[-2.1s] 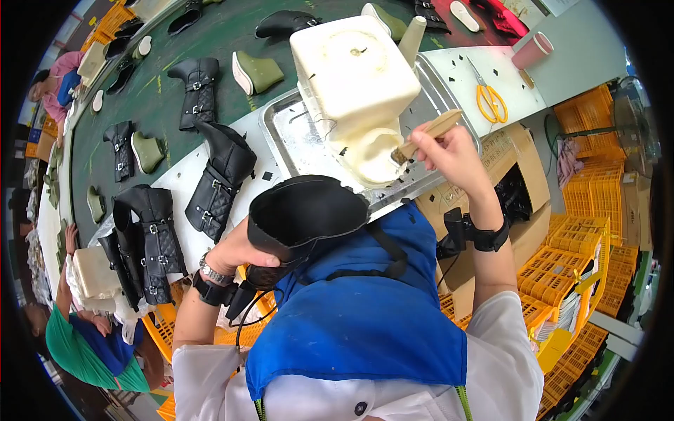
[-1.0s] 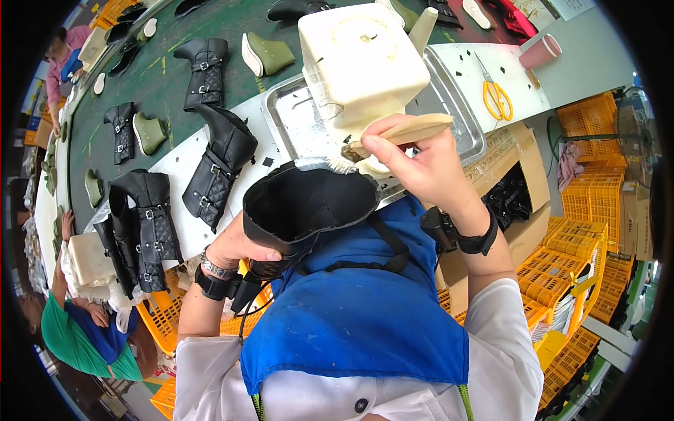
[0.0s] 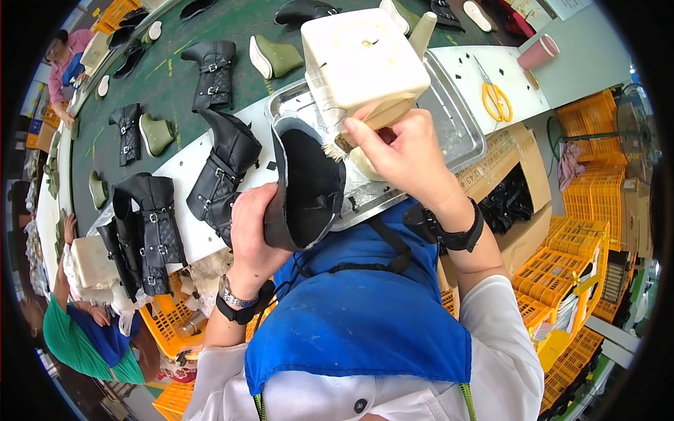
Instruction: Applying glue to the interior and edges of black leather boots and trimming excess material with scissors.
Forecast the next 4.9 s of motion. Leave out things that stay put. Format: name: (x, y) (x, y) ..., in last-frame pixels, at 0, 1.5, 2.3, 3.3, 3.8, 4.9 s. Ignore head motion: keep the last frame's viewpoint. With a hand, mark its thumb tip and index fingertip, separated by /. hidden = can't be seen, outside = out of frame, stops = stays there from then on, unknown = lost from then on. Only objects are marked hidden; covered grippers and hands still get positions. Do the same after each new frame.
black leather buckled boot upper: (303, 189) (266, 169) (257, 163) (222, 162) (204, 181) (314, 241)
wooden glue brush: (371, 122) (343, 159) (327, 203) (346, 171) (396, 147) (334, 177)
left hand: (298, 220)/(274, 187) (268, 204)/(243, 174) (261, 193)/(245, 178) (243, 201)/(177, 170) (212, 238)/(194, 183) (263, 264)/(311, 226)
right hand: (350, 126)/(355, 127) (331, 161)/(332, 160) (311, 215)/(312, 212) (347, 171)/(345, 164) (396, 148)/(386, 150) (330, 189)/(326, 180)

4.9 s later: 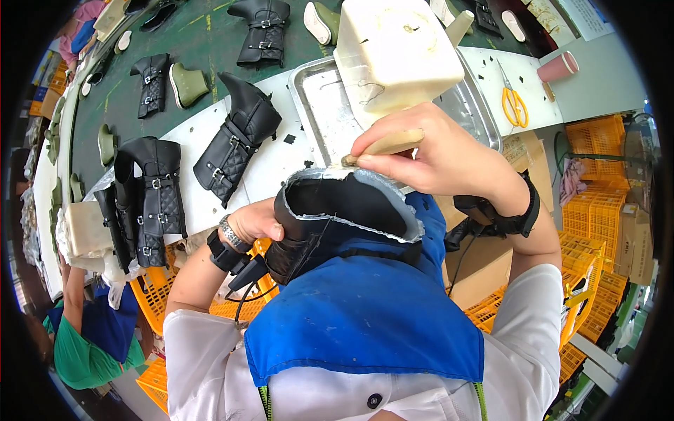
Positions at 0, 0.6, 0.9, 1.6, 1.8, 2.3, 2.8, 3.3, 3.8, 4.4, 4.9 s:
black leather buckled boot upper: (332, 219) (337, 218) (328, 215) (291, 130) (235, 134) (216, 141) (289, 130) (322, 98) (309, 99) (110, 104) (95, 140)
wooden glue brush: (384, 145) (369, 138) (426, 137) (474, 131) (461, 130) (424, 119) stops
left hand: (278, 238)/(328, 204) (289, 241)/(335, 208) (281, 248)/(323, 201) (287, 161)/(246, 133) (281, 187)/(226, 140) (245, 189)/(221, 155) (293, 145)/(265, 121) (320, 166)/(283, 117) (283, 179)/(290, 169) (95, 146)/(98, 143) (72, 166)/(75, 165)
right hand: (366, 161)/(361, 153) (344, 163)/(342, 153) (411, 160)/(405, 156) (463, 127)/(455, 126) (447, 128)/(443, 127) (428, 130)/(430, 117) (331, 221)/(337, 157) (342, 188)/(335, 129) (329, 187)/(321, 137) (422, 175)/(415, 145) (382, 192)/(374, 171)

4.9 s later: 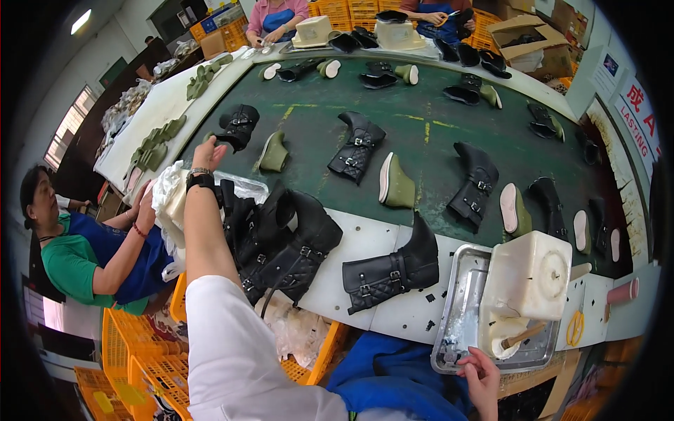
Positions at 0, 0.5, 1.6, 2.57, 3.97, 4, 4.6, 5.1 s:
cardboard box with flaps: (532, 395) (532, 395) (532, 395) (543, 405) (536, 402) (536, 402) (538, 389) (536, 397)
left hand: (219, 136)/(221, 139) (352, 232)/(361, 235) (461, 381)/(462, 378) (477, 379)/(498, 365) (476, 375)/(493, 365) (477, 375)/(493, 364) (467, 379)/(486, 365) (475, 374)/(491, 363)
right hand: (468, 366)/(471, 349) (496, 372)/(498, 358) (482, 409)/(481, 409) (512, 405)/(523, 393) (449, 420)/(453, 412) outside/(454, 412) (545, 351)/(549, 345) (520, 380)/(520, 385)

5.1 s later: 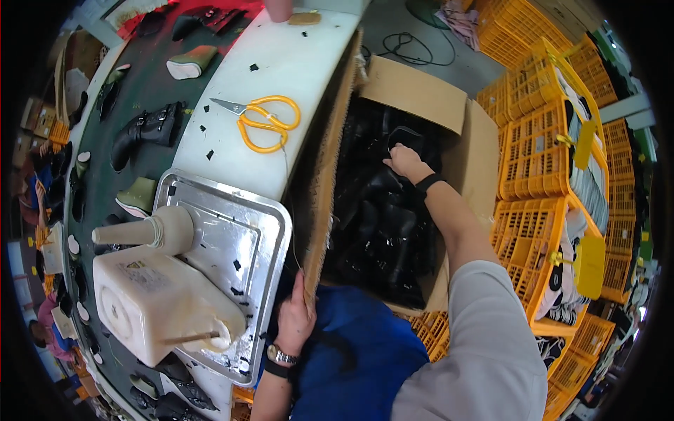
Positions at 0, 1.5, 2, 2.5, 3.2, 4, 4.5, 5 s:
yellow-handled scissors: (258, 119) (258, 119) (258, 119) (311, 100) (424, 341) (406, 350) (404, 355) (407, 348)
cardboard box with flaps: (395, 184) (399, 227) stops
black leather buckled boot upper: (404, 145) (308, 353) (294, 365) (286, 363) (309, 347) (314, 353) stops
left hand: (306, 296)/(298, 271) (292, 375)/(278, 361) (293, 375)/(279, 364) (288, 373)/(268, 360) (293, 361)/(281, 343) (301, 363)/(290, 344) stops
right hand: (384, 162)/(394, 159) outside (256, 241)/(236, 237) (316, 111)/(314, 85) (411, 360)/(400, 328) (395, 370)/(381, 345) (392, 372)/(383, 349) (394, 366)/(388, 347)

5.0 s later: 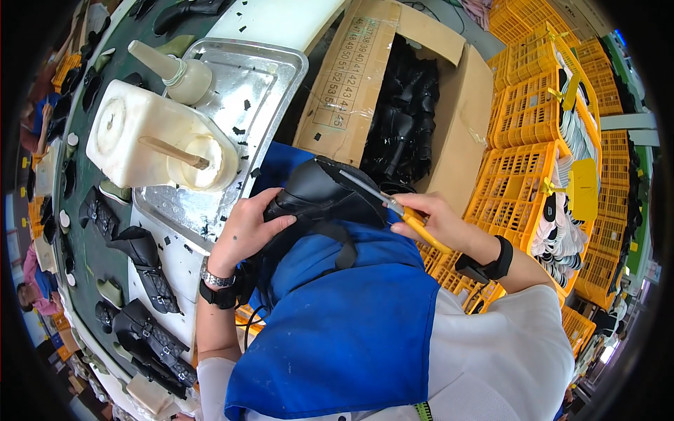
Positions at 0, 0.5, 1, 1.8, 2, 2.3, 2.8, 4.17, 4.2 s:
yellow-handled scissors: (406, 214) (437, 108) (421, 106) (488, 116) (480, 119) (460, 127) (536, 113) (417, 216) (417, 216)
black leather buckled boot upper: (311, 204) (191, 217) (140, 288) (144, 295) stops
black leather buckled boot upper: hidden hidden hidden (420, 169) (424, 150) (408, 144) (363, 199) (309, 214) (310, 214)
left hand: (292, 220)/(285, 195) (177, 265)/(164, 240) (172, 304)/(149, 296) (376, 185)/(371, 168) (390, 191)/(389, 138) (369, 196)/(377, 141) (315, 221)/(321, 189) (267, 241)/(269, 213) (266, 242)/(269, 213)
right hand: (392, 233)/(386, 205) (421, 107)/(425, 100) (418, 107)/(419, 103) (478, 129)/(487, 113) (476, 124)/(471, 110) (436, 142)/(453, 108) (519, 97)/(528, 91) (405, 237)/(399, 217) (405, 238)/(400, 218)

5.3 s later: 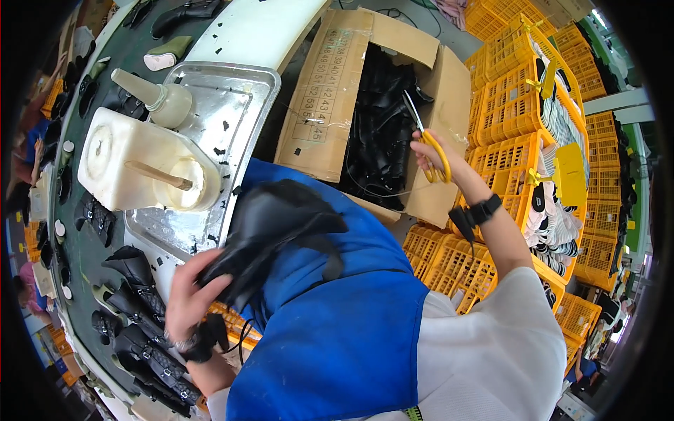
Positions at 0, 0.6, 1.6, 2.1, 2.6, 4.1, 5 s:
yellow-handled scissors: (428, 140) (394, 156) (382, 205) (323, 232) (413, 158) (382, 230) (407, 128)
black leather buckled boot upper: (263, 234) (98, 350) (125, 324) (125, 324) (125, 324) (125, 324) hidden
black leather buckled boot upper: hidden hidden (322, 138) (298, 165) (268, 245) (273, 266) (106, 329)
left hand: (226, 280)/(221, 252) (146, 373)/(130, 372) (328, 150)/(307, 118) (306, 184)/(306, 155) (254, 251)/(261, 226) (266, 271)/(271, 252) (114, 362)/(105, 347)
right hand: (410, 145)/(410, 138) (399, 155)/(402, 147) (356, 210)/(365, 178) (317, 248)/(306, 220) (410, 185)/(387, 141) (373, 242)/(361, 222) (391, 133)/(397, 126)

